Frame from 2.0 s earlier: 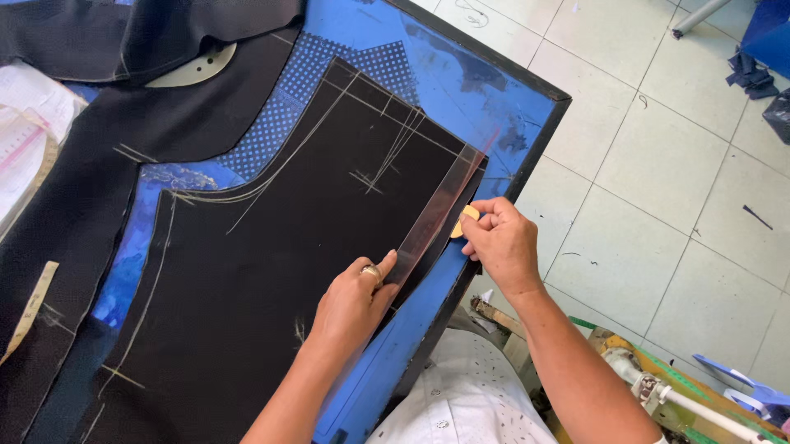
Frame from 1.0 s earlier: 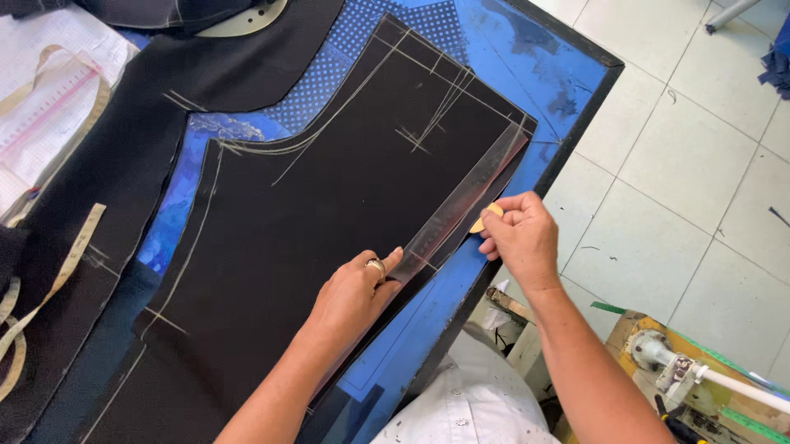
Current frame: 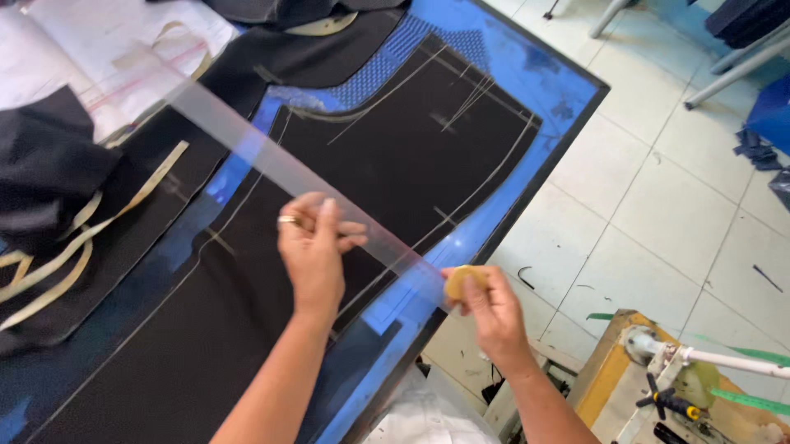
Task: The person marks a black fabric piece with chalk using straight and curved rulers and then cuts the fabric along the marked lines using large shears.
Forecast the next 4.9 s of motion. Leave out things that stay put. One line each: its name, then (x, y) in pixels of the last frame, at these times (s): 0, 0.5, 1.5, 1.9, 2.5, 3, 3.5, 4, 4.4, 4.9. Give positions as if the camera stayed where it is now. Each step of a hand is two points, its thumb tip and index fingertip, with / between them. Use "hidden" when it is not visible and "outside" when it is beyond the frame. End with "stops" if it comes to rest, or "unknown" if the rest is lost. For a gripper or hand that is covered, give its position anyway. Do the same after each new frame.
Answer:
long clear straight ruler: (300, 183) (534, 146) (432, 211) (435, 207) (433, 205) (433, 208) (429, 209) stops
yellow tailor's chalk: (465, 282) (600, 242) (532, 247) (515, 208) (490, 148) (469, 97) (476, 196) (477, 212) (474, 206) (470, 197)
chalk-marked black trouser panel: (272, 253) (272, 253) (272, 253) (272, 253) (309, 247) (311, 240) stops
left hand: (329, 205)/(321, 204) (450, 152)/(425, 115) (447, 224)/(433, 206) (451, 223)/(437, 207) (467, 229)/(449, 218) (444, 230)/(450, 224) (463, 232)/(450, 223) (455, 232)/(449, 225) (450, 228)/(448, 225) (444, 227)/(448, 229)
right hand: (466, 282)/(451, 281) (605, 238)/(597, 239) (532, 247)/(525, 252) (556, 136)/(559, 148) (542, 115)/(553, 112) (445, 50)/(447, 79) (471, 194)/(472, 174) (466, 210)/(459, 196) (474, 210)/(470, 187) (465, 197)/(463, 181)

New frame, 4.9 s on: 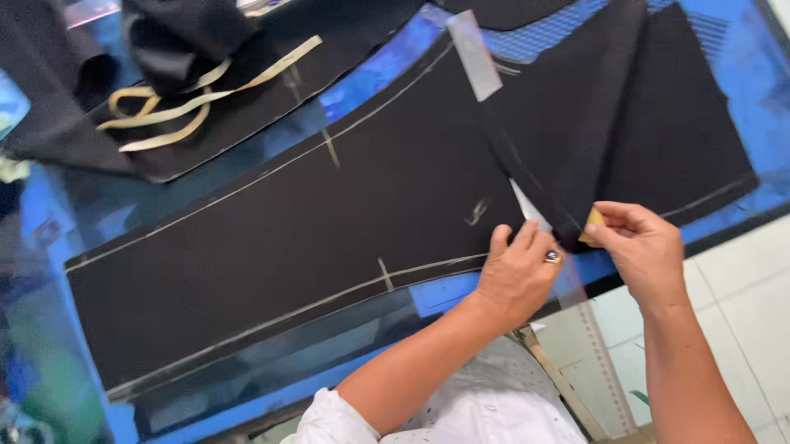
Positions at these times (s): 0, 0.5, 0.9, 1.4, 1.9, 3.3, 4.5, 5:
long clear straight ruler: (538, 222) (544, 228) (449, 226) (358, 244) (355, 235) (362, 264) (366, 269) (359, 267)
yellow tailor's chalk: (592, 227) (595, 334) (488, 381) (421, 386) (423, 387) (446, 188) (408, 264) (506, 78)
chalk-marked black trouser panel: (401, 191) (400, 198) (400, 198) (400, 198) (400, 198) (366, 195) (369, 200) (369, 187)
left hand: (548, 253)/(551, 257) (541, 270)/(538, 252) (289, 245)/(251, 201) (337, 234)/(324, 196) (341, 230)/(334, 208) (358, 248)/(337, 202) stops
right hand: (588, 224)/(595, 205) (603, 324)/(592, 326) (494, 374)/(497, 368) (425, 380)/(426, 375) (429, 380)/(427, 377) (450, 187)/(459, 177) (403, 266)/(408, 243) (502, 78)/(522, 73)

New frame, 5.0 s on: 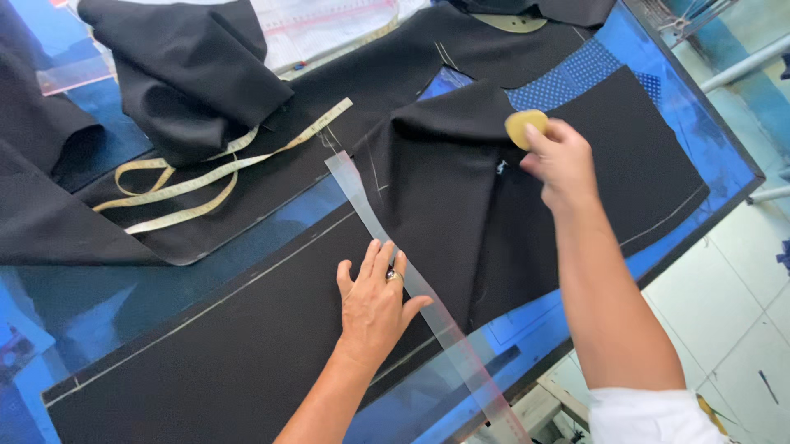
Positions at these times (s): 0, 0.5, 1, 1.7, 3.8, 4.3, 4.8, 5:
long clear straight ruler: (434, 314) (426, 307) (425, 304) (423, 303) (411, 281) (356, 330) outside outside
yellow tailor's chalk: (526, 127) (490, 127) (585, 209) (478, 273) hidden (549, 363) outside outside
chalk-marked black trouser panel: (432, 234) (426, 228) (436, 251) (427, 261) (444, 253) (314, 348) stops
left hand: (430, 300)/(401, 256) (427, 302)/(397, 258) (425, 301)/(394, 267) (425, 302)/(396, 258) (475, 241)/(459, 187) (297, 422)/(247, 405) outside outside
right hand: (527, 127)/(537, 123) (489, 126)/(494, 120) (591, 209)/(581, 196) (479, 274)/(477, 269) unknown

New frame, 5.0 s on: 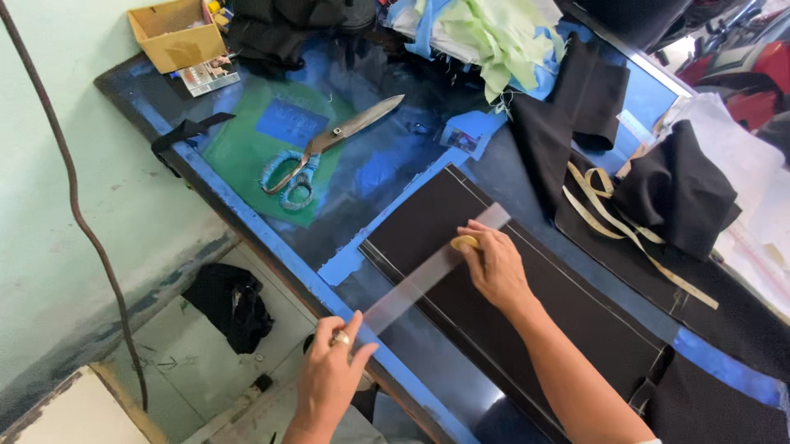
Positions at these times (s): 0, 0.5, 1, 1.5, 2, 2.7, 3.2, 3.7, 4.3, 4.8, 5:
long clear straight ruler: (355, 328) (356, 305) (347, 310) (350, 306) (345, 312) (341, 315) (343, 316) (345, 315) (350, 311) stops
yellow tailor's chalk: (464, 243) (455, 219) (453, 222) (452, 220) (452, 221) (441, 193) hidden hidden (372, 237) (367, 250) (366, 254)
chalk-marked black trouser panel: (592, 370) (592, 370) (592, 370) (592, 370) (592, 370) (592, 370) (531, 362) (537, 348) (517, 355) stops
left hand: (373, 346)/(358, 312) (370, 312)/(352, 285) (360, 306)/(352, 286) (360, 309)/(353, 290) (387, 306)/(373, 279) (426, 285)/(402, 260) (423, 285)/(402, 260) (422, 281)/(402, 256) (416, 287)/(406, 269) (415, 285)/(407, 270) (411, 281)/(407, 267)
right hand: (465, 246)/(464, 235) (452, 221)/(450, 209) (452, 223)/(452, 211) (452, 221)/(448, 210) (451, 222)/(451, 210) (445, 171)/(442, 176) (407, 220)/(410, 209) (432, 229)/(429, 223) (377, 238)/(364, 222) (367, 259)/(353, 249) (366, 261)/(352, 255)

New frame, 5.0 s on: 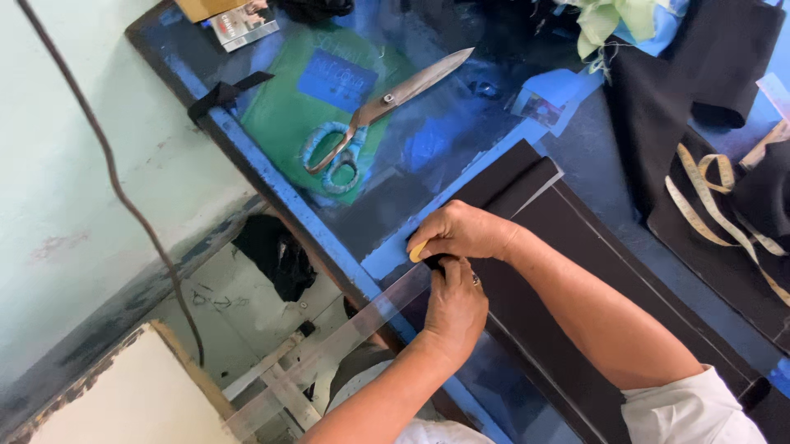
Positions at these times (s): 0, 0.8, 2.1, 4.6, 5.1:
long clear straight ruler: (397, 295) (453, 255) (464, 250) outside outside
yellow tailor's chalk: (418, 250) (561, 195) (588, 156) outside outside
chalk-marked black trouser panel: (580, 370) (613, 368) (612, 364) (634, 397) (634, 397)
left hand: (467, 279)/(462, 263) (469, 252)/(457, 262) (535, 205)/(538, 185) (615, 335)/(635, 283) unknown
right hand: (418, 259)/(403, 251) (563, 192)/(559, 187) (581, 159)/(588, 151) outside outside

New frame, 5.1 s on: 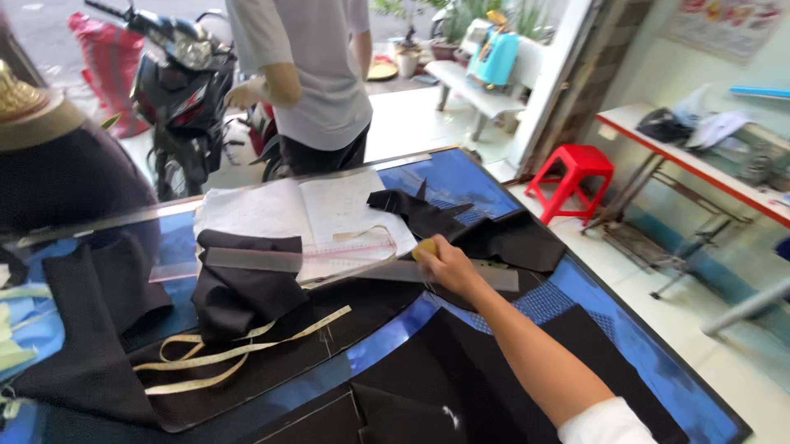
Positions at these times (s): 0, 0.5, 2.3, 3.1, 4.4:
long clear straight ruler: (358, 268) (318, 258) (309, 257) stops
yellow tailor's chalk: (425, 249) (367, 251) stops
chalk-marked black trouser panel: (383, 413) (383, 413) (383, 413) outside outside
right hand: (416, 253)/(424, 251) (362, 253)/(371, 249) outside outside (548, 369)/(547, 383)

